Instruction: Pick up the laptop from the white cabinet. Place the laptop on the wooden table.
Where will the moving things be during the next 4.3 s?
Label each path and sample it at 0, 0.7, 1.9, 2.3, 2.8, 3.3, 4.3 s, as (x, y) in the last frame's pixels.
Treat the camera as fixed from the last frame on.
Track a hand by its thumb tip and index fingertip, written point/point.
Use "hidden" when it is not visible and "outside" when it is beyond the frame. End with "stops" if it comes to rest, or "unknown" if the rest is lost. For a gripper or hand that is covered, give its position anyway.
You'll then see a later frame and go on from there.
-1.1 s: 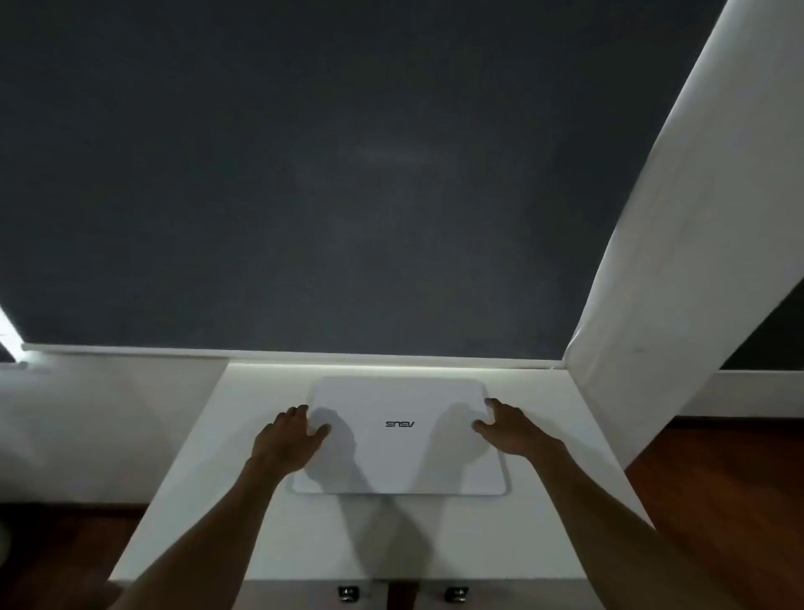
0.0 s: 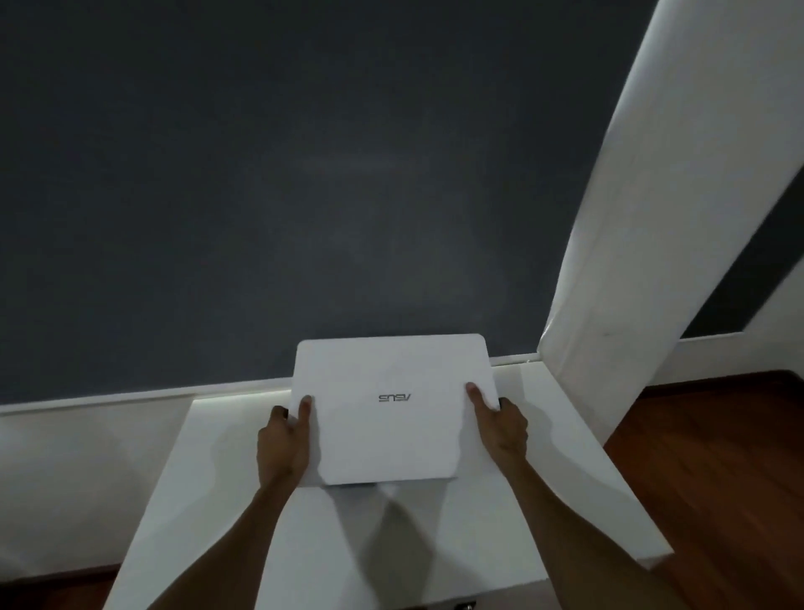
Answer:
white ASUS laptop: (393, 407) (737, 399) outside outside outside outside outside
left hand: (304, 399)/(298, 426) (609, 332)/(581, 347) outside outside outside outside outside
right hand: (470, 383)/(482, 410) outside unknown

